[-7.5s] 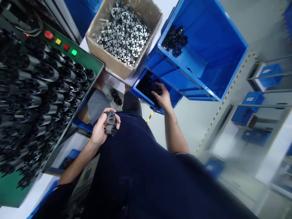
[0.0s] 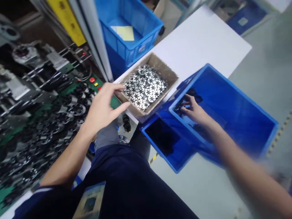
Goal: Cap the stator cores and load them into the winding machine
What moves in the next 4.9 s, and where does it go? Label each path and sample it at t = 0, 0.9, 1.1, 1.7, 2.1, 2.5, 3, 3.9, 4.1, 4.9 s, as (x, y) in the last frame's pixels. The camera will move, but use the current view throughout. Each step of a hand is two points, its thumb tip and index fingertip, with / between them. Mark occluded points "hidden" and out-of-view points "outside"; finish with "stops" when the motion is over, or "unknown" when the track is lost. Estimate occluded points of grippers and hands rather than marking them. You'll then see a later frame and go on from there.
pair of metal stator cores: hidden (147, 82) (139, 100) (123, 136) (111, 165) (103, 172) (107, 182) (92, 173) (93, 171) (92, 176)
black pronged plastic end caps: hidden (199, 100) (222, 97) (106, 202) (105, 208) (112, 198) (119, 199) (101, 176) stops
left hand: (127, 102)/(125, 89) (150, 81)/(150, 79) (143, 82)/(148, 89) unknown
right hand: (179, 107)/(182, 98) (196, 103)/(196, 100) (209, 96)/(215, 87) (103, 192)/(92, 185) (107, 197)/(93, 192) (106, 194)/(99, 180) (114, 188)/(107, 177) (109, 187)/(101, 183) (105, 190)/(104, 179) (100, 194)/(108, 175)

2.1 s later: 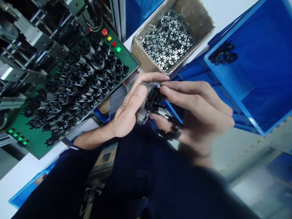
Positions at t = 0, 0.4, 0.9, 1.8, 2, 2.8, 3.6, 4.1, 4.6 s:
pair of metal stator cores: (144, 105) (143, 103) (147, 112) (135, 100) (135, 100) (136, 100) (137, 95) (127, 114) (134, 115)
black pronged plastic end caps: (161, 113) (161, 113) (166, 116) (144, 102) (143, 102) (145, 103) (141, 93) hidden hidden
left hand: (151, 86)/(155, 77) (159, 96)/(160, 89) (152, 96)/(160, 103) (129, 76)/(140, 80) (109, 65)/(140, 81) (114, 66)/(144, 82) (129, 75)/(140, 78) (122, 91)/(133, 104) (132, 100)/(138, 107)
right hand: (154, 115)/(159, 88) (150, 117)/(153, 92) (157, 112)/(153, 99) (144, 120)/(150, 101) (142, 122)/(146, 106) (140, 122)/(146, 107) (134, 115)/(144, 98) (123, 124)/(126, 114) (170, 101)/(173, 93)

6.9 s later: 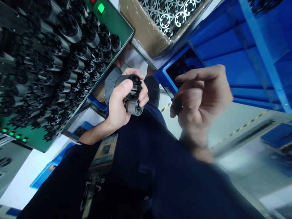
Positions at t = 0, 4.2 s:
left hand: (139, 70)/(139, 86) outside
right hand: (175, 89)/(174, 76) (259, 23)/(255, 34)

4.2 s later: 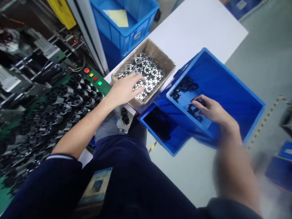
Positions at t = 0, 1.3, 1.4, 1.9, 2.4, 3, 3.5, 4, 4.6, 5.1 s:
pair of metal stator cores: hidden (117, 142) (117, 148) (107, 163) (110, 163) (108, 157) (114, 151) (109, 151) (102, 151) (107, 145)
black pronged plastic end caps: (196, 106) (167, 129) (141, 141) (120, 170) (124, 167) (129, 161) (118, 142) (120, 153) (110, 156) (112, 150)
left hand: (141, 89)/(143, 81) (114, 128)/(124, 127) (108, 134)/(123, 133) (93, 153)/(118, 144) (107, 158)/(124, 146) (104, 141)/(115, 138) (103, 131)/(121, 133) unknown
right hand: (189, 101)/(192, 103) (163, 131)/(160, 116) (139, 149)/(136, 132) (112, 171)/(106, 161) (117, 169)/(107, 166) (125, 171)/(124, 153) (114, 175)/(116, 151) (111, 170)/(116, 156) (109, 173)/(110, 156) (111, 168)/(109, 156)

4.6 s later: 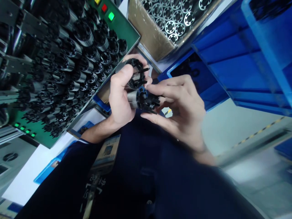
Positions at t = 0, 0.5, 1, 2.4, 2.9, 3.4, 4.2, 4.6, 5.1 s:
pair of metal stator cores: (135, 86) (136, 86) (140, 87) (145, 94) (139, 96) (134, 109) (134, 101) (136, 103) (132, 114)
black pronged plastic end caps: (146, 92) (145, 89) (148, 89) (151, 98) (145, 92) hidden hidden hidden hidden
black plastic end caps: hidden hidden hidden hidden hidden hidden (189, 84) (184, 84) (206, 82)
left hand: (131, 59)/(143, 66) (106, 36)/(148, 67) (119, 35)/(152, 70) (134, 59)/(160, 79) (131, 72)/(138, 66) (130, 91)/(142, 96) (136, 88)/(135, 88) (140, 90)/(140, 88) (123, 95)/(144, 99)
right hand: (140, 117)/(148, 89) (141, 114)/(144, 92) (144, 114)/(149, 92) (152, 110)/(144, 104) (143, 119)/(148, 100) (152, 99)/(152, 95) (187, 85)/(184, 81) (182, 86)/(180, 82) (189, 87)/(197, 91)

